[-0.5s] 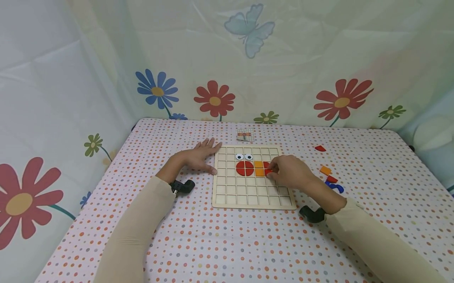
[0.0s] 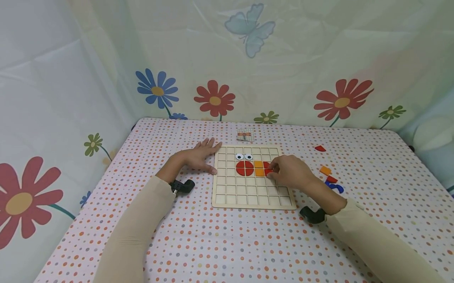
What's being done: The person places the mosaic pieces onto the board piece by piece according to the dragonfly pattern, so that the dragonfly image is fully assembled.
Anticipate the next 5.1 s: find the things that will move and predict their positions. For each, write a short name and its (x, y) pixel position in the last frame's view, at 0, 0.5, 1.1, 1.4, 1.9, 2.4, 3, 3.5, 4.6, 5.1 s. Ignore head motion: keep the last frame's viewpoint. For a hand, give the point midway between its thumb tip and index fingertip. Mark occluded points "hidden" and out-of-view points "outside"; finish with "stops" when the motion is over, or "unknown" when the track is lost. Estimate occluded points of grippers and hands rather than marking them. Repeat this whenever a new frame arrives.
right hand: (279, 174) (280, 174) (280, 174) (280, 174) (282, 173) (296, 162) (311, 158) (333, 159) (341, 174) (335, 174)

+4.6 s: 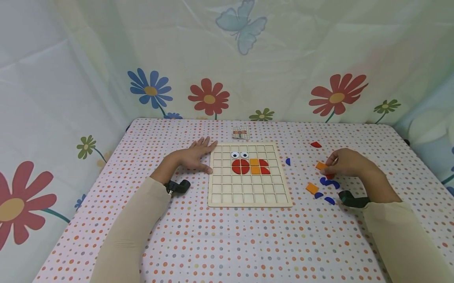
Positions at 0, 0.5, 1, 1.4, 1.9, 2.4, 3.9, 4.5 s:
orange square tile: (321, 166) (316, 164) (309, 162) (308, 162) (306, 163) (303, 160) (246, 160) (229, 161)
right hand: (337, 171) (330, 170) (324, 166) (323, 166) (321, 167) (317, 164) (260, 162) (242, 164)

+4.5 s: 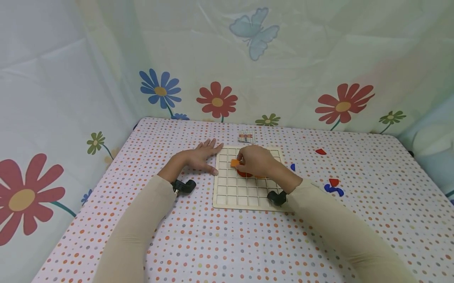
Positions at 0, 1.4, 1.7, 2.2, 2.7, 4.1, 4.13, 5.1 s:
right hand: (247, 166) (244, 168) (243, 167) (256, 170) (277, 189) (335, 186) (334, 187) (321, 192)

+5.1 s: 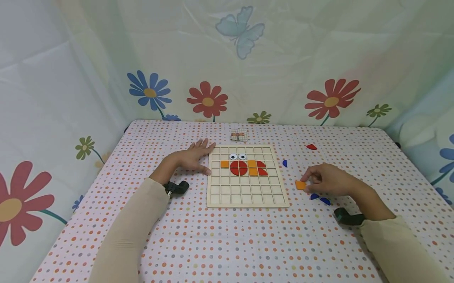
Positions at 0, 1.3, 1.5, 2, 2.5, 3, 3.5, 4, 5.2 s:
orange square tile: (301, 185) (297, 181) (295, 180) (276, 175) (248, 165) (227, 169) stops
right hand: (313, 186) (310, 184) (308, 182) (289, 176) (261, 167) (239, 170) (237, 172) (237, 173) (263, 181)

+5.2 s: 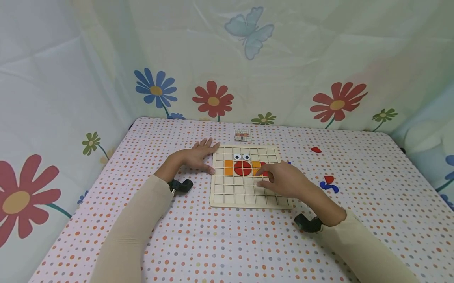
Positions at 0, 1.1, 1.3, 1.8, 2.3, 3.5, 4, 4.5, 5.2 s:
red quarter-circle tile: (316, 149) (316, 149) (316, 149) (310, 149) (308, 150) (309, 150) (290, 144) (244, 152) (220, 163)
right hand: (267, 182) (330, 148) (329, 148) (324, 152) (322, 151) (323, 153) (303, 147) (257, 155) (233, 165)

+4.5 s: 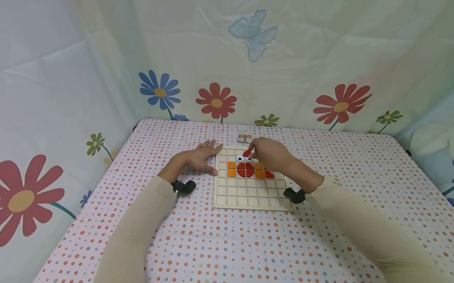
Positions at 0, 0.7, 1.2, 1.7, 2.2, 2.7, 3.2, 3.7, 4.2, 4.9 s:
red quarter-circle tile: (247, 153) (223, 164) stops
right hand: (260, 156) (236, 166) (236, 166) (234, 165) (257, 176) (309, 183) (348, 180) (348, 182) (339, 178) (341, 178)

